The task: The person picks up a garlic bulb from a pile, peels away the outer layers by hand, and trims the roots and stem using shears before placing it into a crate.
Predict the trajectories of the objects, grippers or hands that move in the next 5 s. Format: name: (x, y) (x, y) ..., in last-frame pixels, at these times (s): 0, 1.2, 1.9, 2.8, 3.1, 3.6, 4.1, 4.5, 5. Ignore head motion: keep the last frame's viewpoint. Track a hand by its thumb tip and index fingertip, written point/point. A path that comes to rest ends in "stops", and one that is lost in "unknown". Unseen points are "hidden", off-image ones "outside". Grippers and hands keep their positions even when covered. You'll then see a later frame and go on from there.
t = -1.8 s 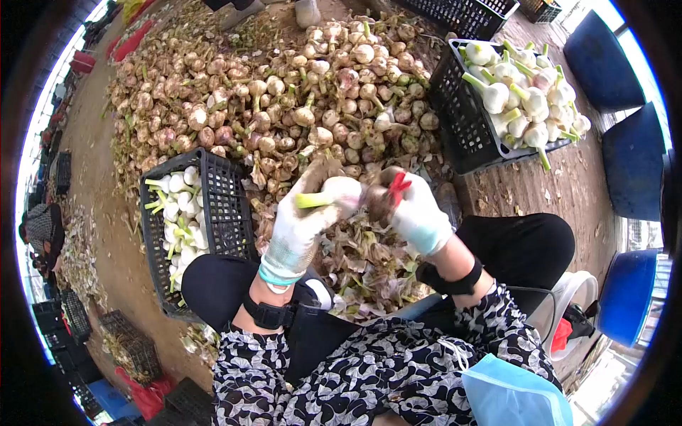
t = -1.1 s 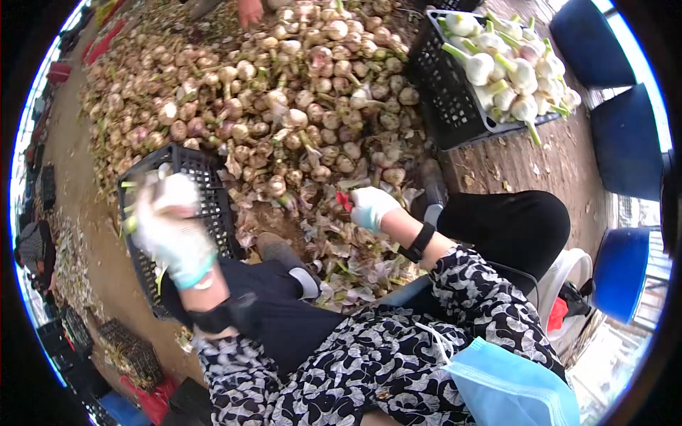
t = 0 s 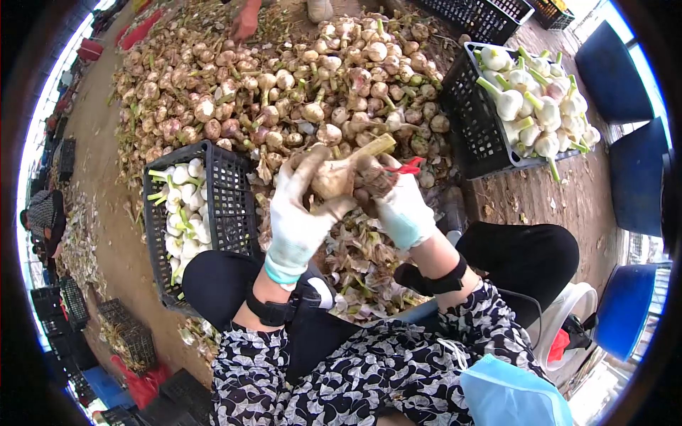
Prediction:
small cutting tool with red-wrapped handle: (405, 169) (414, 162) (414, 172) (365, 211) (346, 213) (363, 199) (379, 184) (395, 163) (387, 158)
garlic bulb with green stem: (332, 179) (340, 183) (353, 193) (295, 190) (310, 185) hidden hidden hidden hidden
garlic bulb with green stem: hidden hidden hidden (429, 178) (429, 178) (376, 175) (316, 174) (337, 181) (337, 184)
left hand: (349, 199)/(320, 154) (333, 175)/(331, 156) (360, 213)/(342, 161) (262, 166)/(303, 153) (278, 163)/(300, 162) (252, 162)/(277, 154) (304, 169)/(318, 158) (345, 199)/(330, 155) (333, 187)/(336, 163)
right hand: (357, 173)/(359, 162) (377, 184)/(369, 174) (383, 181)/(379, 172) (372, 217)/(370, 216) (333, 213)/(341, 184) (428, 193)/(427, 176) (344, 175)/(356, 147) (358, 166)/(357, 159) (369, 179)/(360, 167)

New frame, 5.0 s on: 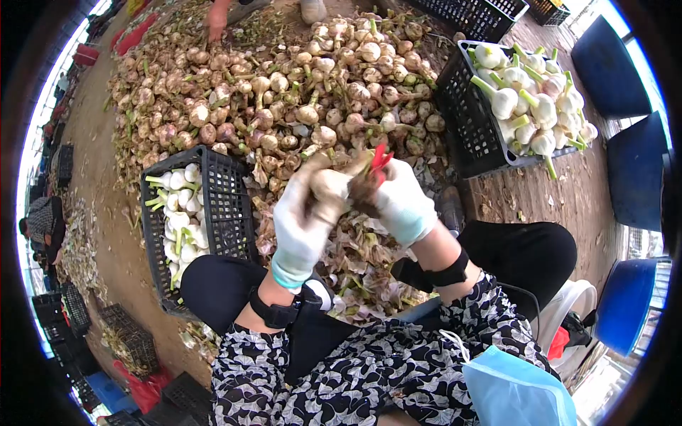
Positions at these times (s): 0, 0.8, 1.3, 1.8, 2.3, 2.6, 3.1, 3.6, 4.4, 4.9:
small cutting tool with red-wrapped handle: (378, 162) (385, 169) (388, 171) (361, 213) (359, 228) (401, 183) (345, 189) (386, 164) (364, 177) (388, 166)
garlic bulb with green stem: (330, 187) (331, 200) (339, 202) (327, 193) (250, 196) hidden hidden hidden hidden hidden
pink-tinged garlic bulb with green stem: (406, 181) (406, 181) (406, 181) (406, 181) (406, 181) (372, 184) (315, 188) (323, 178) (319, 183) (317, 184)
left hand: (325, 192)/(327, 168) (344, 207)/(338, 178) (356, 219)/(339, 173) (332, 195)/(332, 165) (237, 181)/(236, 168) (201, 178)/(162, 176) (317, 177)/(316, 171) (335, 195)/(308, 152) (284, 164)/(325, 171) (339, 182)/(321, 156)
right hand: (361, 183)/(352, 171) (372, 172)/(366, 171) (362, 190)/(360, 190) (353, 206)/(356, 197) (372, 237)/(374, 234) (410, 189)/(413, 179) (333, 180)/(329, 142) (343, 161)/(342, 156) (357, 183)/(347, 174) (362, 177)/(355, 173)

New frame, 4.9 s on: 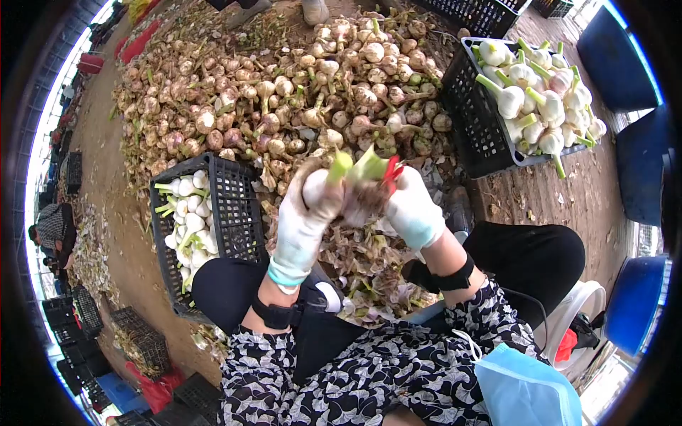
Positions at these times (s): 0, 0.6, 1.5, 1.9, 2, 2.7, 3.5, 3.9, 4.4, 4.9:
small cutting tool with red-wrapped handle: (391, 173) (420, 167) (398, 181) (361, 194) (338, 273) (540, 66) (377, 223) (349, 265) (353, 215) (389, 179)
pink-tinged garlic bulb with green stem: (323, 190) (354, 192) (334, 197) (327, 198) (305, 184) hidden hidden hidden hidden hidden
left hand: (340, 192)/(324, 164) (370, 217)/(360, 169) (308, 176)/(325, 169) (301, 174)/(321, 172) (278, 168)/(293, 161) (311, 178)/(315, 166) (288, 182)/(297, 168) (275, 208)/(287, 188) (267, 229)/(282, 206) (304, 212)/(335, 193)
right hand: (365, 185)/(358, 181) (379, 201)/(387, 187) (392, 192)/(399, 190) (355, 201)/(349, 182) (334, 270)/(326, 267) (534, 69)/(542, 53) (387, 217)/(387, 195) (361, 261)/(349, 237) (371, 211)/(369, 193) (377, 194)/(357, 144)

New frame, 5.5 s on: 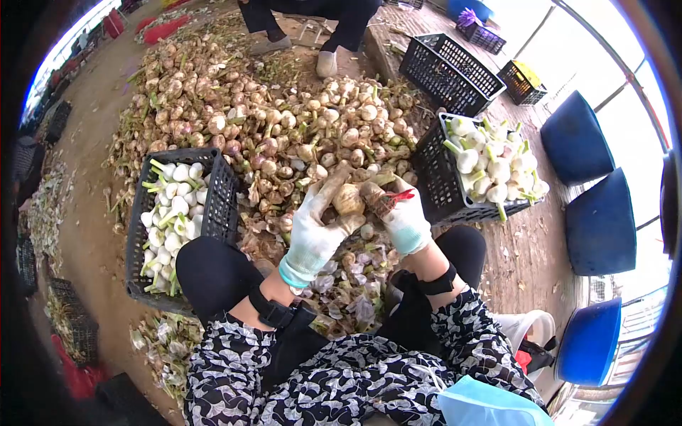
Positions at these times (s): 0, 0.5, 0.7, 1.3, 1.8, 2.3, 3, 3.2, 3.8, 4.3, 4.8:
small cutting tool with red-wrapped handle: (401, 197) (375, 196) (379, 197) (372, 205) (384, 200) (380, 206) (375, 213) (379, 212) (374, 207) (365, 212) (350, 201)
garlic bulb with green stem: (348, 200) (336, 199) (338, 198) (348, 211) (339, 214) (341, 219) (348, 221) (346, 214) (325, 218) (321, 220) (289, 210)
left hand: (361, 219)/(344, 173) (318, 184)/(342, 187) (349, 193)/(344, 183) (360, 221)/(354, 191) (353, 222)/(339, 190) (341, 222)/(348, 196) (344, 222)/(351, 198) (347, 219)/(347, 193) (315, 190)/(326, 177) (315, 197)/(334, 190) (268, 187)/(281, 178)
right hand: (367, 190)/(365, 180) (372, 202)/(360, 186) (371, 203)/(360, 186) (376, 206)/(372, 202) (363, 203)/(363, 197) (361, 223)/(358, 217) (369, 217)/(368, 212) (361, 216)/(363, 216) (361, 213)/(360, 211) (344, 216)/(342, 201) (346, 203)/(340, 199)

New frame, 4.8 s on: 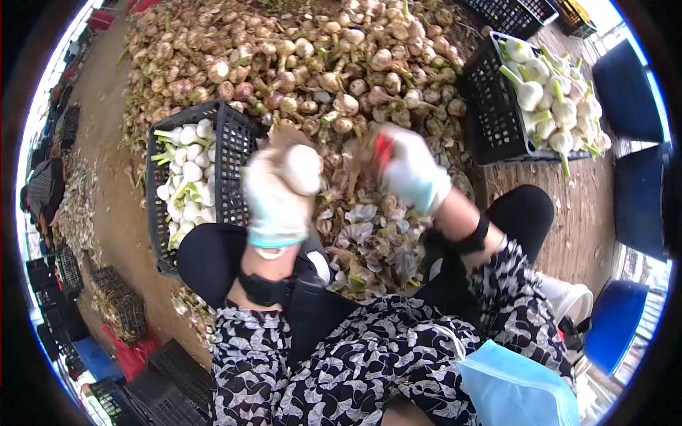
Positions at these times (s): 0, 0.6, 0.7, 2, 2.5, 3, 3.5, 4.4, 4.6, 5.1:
small cutting tool with red-wrapped handle: (383, 150) (379, 177) (385, 157) (438, 147) (418, 169) (437, 146) (431, 159) (405, 187) (426, 172) (407, 173)
garlic bulb with green stem: (302, 169) (196, 205) (196, 205) hidden hidden hidden hidden hidden hidden hidden
garlic bulb with green stem: hidden hidden (380, 174) (383, 161) (370, 161) (376, 167) (377, 173) (363, 177) (360, 175) (357, 182)
left hand: (268, 146)/(286, 130) (300, 149)/(288, 131) (307, 148)/(298, 132) (409, 188)/(370, 121) (380, 162)/(371, 142) (391, 184)/(378, 141) (390, 194)/(378, 153) (351, 154)/(356, 129) (349, 154)/(352, 127) (348, 146)/(347, 124)
right hand: (378, 153)/(370, 148) (387, 187)/(389, 181) (386, 170)/(387, 166) (409, 168)/(402, 160) (412, 164)/(402, 143) (430, 154)/(418, 139) (400, 165)/(402, 166) (384, 178)/(390, 170) (390, 174)/(384, 160) (388, 179)/(387, 170)

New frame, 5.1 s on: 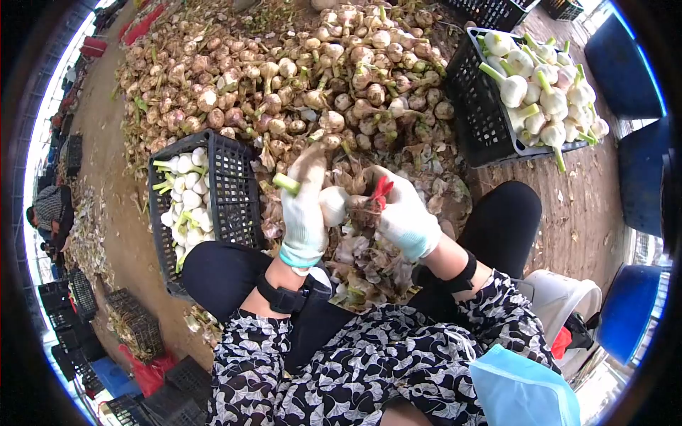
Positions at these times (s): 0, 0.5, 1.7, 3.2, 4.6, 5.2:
small cutting tool with red-wrapped handle: (379, 193) (371, 203) (374, 140) (418, 164) (411, 162) (432, 164)
garlic bulb with green stem: hidden hidden (349, 151) (357, 182) (359, 197) (360, 188)
left hand: (319, 172)/(319, 149) (318, 174)/(334, 171) (275, 167)/(290, 164) (337, 166)/(354, 164) (366, 215)/(358, 173) (352, 202)/(357, 157)
right hand: (360, 201)/(358, 191) (352, 206)/(346, 186) (348, 158)/(353, 129) (388, 180)/(376, 165) (380, 179)/(378, 174) (394, 170)/(390, 168)

